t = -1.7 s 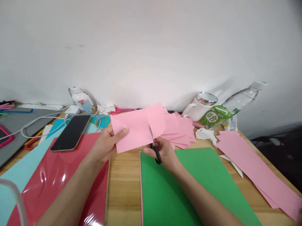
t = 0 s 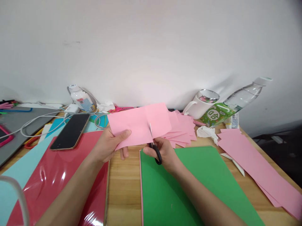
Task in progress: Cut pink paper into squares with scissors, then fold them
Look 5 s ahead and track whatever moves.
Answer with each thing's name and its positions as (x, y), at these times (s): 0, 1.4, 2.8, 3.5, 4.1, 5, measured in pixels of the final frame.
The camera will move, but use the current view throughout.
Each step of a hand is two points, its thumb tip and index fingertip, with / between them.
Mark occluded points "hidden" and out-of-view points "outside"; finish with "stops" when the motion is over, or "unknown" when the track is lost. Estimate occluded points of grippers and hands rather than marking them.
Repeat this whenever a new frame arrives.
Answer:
pink paper strip: (143, 126) (140, 125) (140, 129) (143, 140) (143, 127) (142, 122)
black-handled scissors: (154, 146) (153, 145) (160, 139) (163, 141) (177, 130) (182, 126)
left hand: (134, 132)/(133, 132) (133, 132)/(132, 130) (137, 140)/(143, 134) (121, 125)/(127, 124) (122, 125)/(126, 121) (128, 132)/(130, 123)
right hand: (142, 151)/(149, 148) (140, 151)/(150, 149) (147, 144)/(152, 138) (158, 152)/(161, 148) (162, 132)/(165, 123) (169, 128)/(172, 119)

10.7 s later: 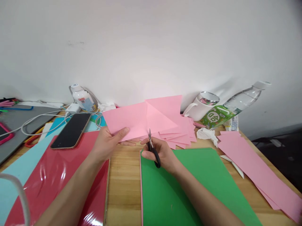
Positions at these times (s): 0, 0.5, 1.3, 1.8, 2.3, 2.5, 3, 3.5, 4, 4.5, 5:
pink paper strip: (143, 119) (143, 119) (143, 118) (138, 123) (139, 122) (139, 122) (139, 122) (141, 123) (141, 122) (140, 122) (143, 124)
left hand: (129, 130)/(130, 126) (130, 130)/(130, 125) (129, 130)/(129, 125) (130, 131)/(131, 127) (131, 130)/(131, 128) (131, 130)/(131, 128) (131, 130)/(131, 128) (132, 132)/(132, 128) (132, 132)/(132, 127) (132, 132)/(132, 126) (136, 134)/(135, 128)
right hand: (141, 158)/(143, 146) (142, 159)/(143, 146) (141, 155)/(143, 148) (141, 157)/(144, 144) (142, 155)/(144, 146) (142, 155)/(143, 146) (141, 153)/(144, 146) stops

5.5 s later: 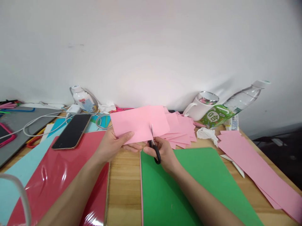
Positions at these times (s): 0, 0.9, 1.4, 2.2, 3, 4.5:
black-handled scissors: (154, 145) (154, 145) (155, 144) (155, 144) (152, 146) (192, 131)
right hand: (142, 151)/(148, 146) (142, 151)/(146, 143) (143, 150)/(148, 147) (143, 149)/(147, 147) (143, 156)/(145, 147) (177, 126)/(185, 118)

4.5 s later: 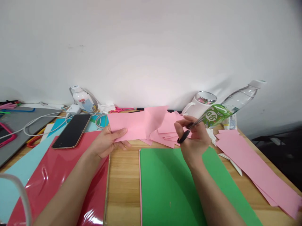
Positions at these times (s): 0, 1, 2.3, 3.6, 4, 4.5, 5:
black-handled scissors: (190, 130) (154, 144) stops
left hand: (130, 132)/(130, 129) (136, 134)/(136, 133) stops
right hand: (176, 125)/(183, 117) (144, 154)/(146, 146) (143, 150)/(150, 146) (143, 147)/(148, 145) (143, 146)/(148, 145) (143, 146)/(148, 146) (141, 148)/(149, 143)

